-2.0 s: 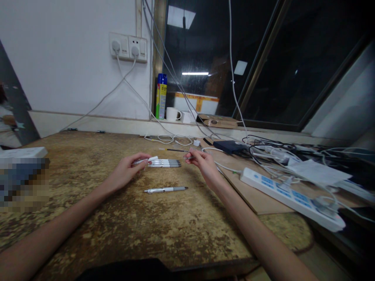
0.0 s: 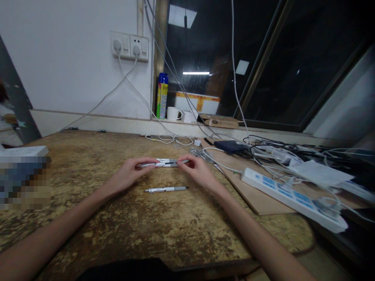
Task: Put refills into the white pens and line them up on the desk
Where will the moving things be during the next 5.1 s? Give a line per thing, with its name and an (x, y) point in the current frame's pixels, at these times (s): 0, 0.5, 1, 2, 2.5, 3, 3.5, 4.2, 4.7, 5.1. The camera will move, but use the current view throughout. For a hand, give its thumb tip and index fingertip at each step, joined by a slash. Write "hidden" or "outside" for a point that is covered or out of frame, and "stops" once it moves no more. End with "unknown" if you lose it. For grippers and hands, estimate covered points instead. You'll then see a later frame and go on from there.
white pen with grey grip: (152, 165) (152, 164) (151, 163) (160, 166) (162, 168) stops
right hand: (178, 163)/(177, 164) (178, 162)/(176, 166) (185, 157)/(182, 155) (174, 166)/(171, 164) (173, 164)/(171, 165) (175, 166)/(170, 165) (174, 165)/(170, 166) (174, 166)/(169, 166) (173, 165)/(170, 165) (173, 165)/(168, 168)

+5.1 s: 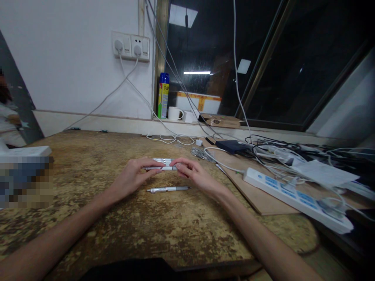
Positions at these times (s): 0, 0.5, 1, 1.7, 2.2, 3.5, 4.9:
white pen with grey grip: (166, 169) (160, 165) (159, 160) (188, 156) (190, 155) (174, 158) (166, 187)
left hand: (162, 171)/(167, 167) (159, 159)/(160, 157) (163, 162)/(166, 167) (154, 162)/(157, 164) (154, 163)/(157, 165) (158, 163)/(161, 159) (156, 184)/(156, 187)
right hand: (176, 165)/(170, 168) (171, 168)/(166, 167) (164, 145)/(163, 152) (199, 138)/(199, 144) (203, 137)/(201, 139) (173, 153)/(173, 153) (171, 186)/(170, 187)

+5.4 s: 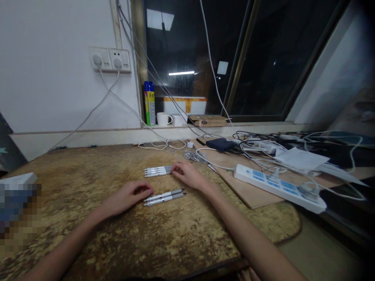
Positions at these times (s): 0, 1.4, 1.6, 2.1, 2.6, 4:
left hand: (154, 191)/(153, 196) (155, 176)/(159, 174) (156, 178)/(158, 176) (154, 178)/(155, 180) (153, 178)/(151, 185) (155, 180)/(158, 181)
right hand: (173, 173)/(172, 174) (166, 176)/(164, 175) (167, 177)/(165, 178) (169, 177)/(167, 178) (174, 179)/(167, 177) (162, 180)/(161, 180)

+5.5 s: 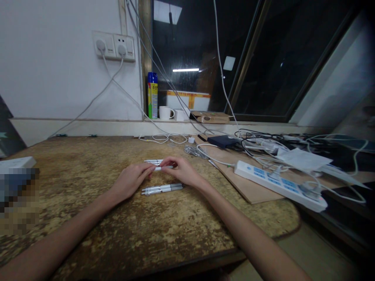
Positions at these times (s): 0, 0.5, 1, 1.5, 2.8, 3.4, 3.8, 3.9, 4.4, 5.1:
white pen with grey grip: (158, 169) (157, 169) (157, 166) (155, 164) (149, 162) (143, 161) (139, 159) (139, 158) (141, 160) (142, 160)
thin pen refill: hidden hidden hidden (161, 163) (161, 161) (164, 157) (164, 153) stops
left hand: (154, 168)/(152, 179) (154, 168)/(152, 179) (153, 166)/(151, 178) (153, 167)/(161, 164) (149, 165)/(158, 163) (147, 162)/(152, 154) (144, 160)/(147, 155) (144, 159)/(147, 155) (145, 161)/(149, 158) (146, 161)/(150, 158)
right hand: (161, 169)/(160, 168) (161, 169)/(159, 169) (164, 168)/(162, 165) (166, 163)/(164, 162) (167, 158)/(167, 166) (173, 152)/(173, 162) (175, 151)/(175, 156) (175, 151)/(175, 154) (174, 152)/(174, 154) (180, 145)/(179, 157)

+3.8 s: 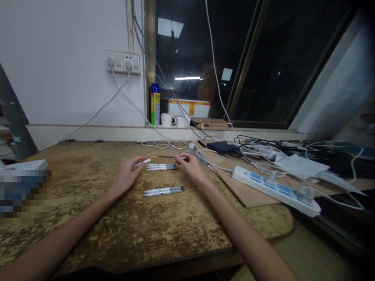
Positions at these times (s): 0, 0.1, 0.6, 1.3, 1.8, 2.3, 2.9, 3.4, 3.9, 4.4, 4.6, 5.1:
right hand: (175, 155)/(175, 160) (175, 156)/(175, 159) (175, 157)/(174, 159) (180, 150)/(179, 161) (184, 148)/(184, 162) (184, 148)/(184, 161) (184, 149)/(183, 162) (175, 155)/(175, 163) (168, 162)/(168, 164) (168, 162)/(168, 166) (170, 159)/(168, 164) (175, 159)/(174, 157)

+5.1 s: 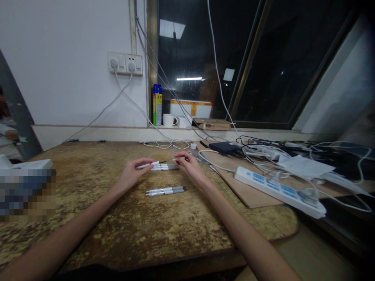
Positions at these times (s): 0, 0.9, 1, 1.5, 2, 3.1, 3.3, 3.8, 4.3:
white pen with grey grip: (149, 165) (157, 167) (157, 167) (159, 168) (160, 168) (160, 168) (160, 169) (161, 169) (158, 167)
left hand: (154, 165)/(156, 162) (158, 168)/(161, 165) (158, 168)/(161, 166) (159, 170)/(162, 167) (160, 171)/(162, 167) (160, 171)/(162, 168) (161, 172)/(162, 169) (160, 172)/(162, 170) (159, 167)/(156, 161)
right hand: (178, 158)/(176, 157) (168, 166)/(167, 164) (167, 165)/(167, 164) (169, 164)/(165, 165) stops

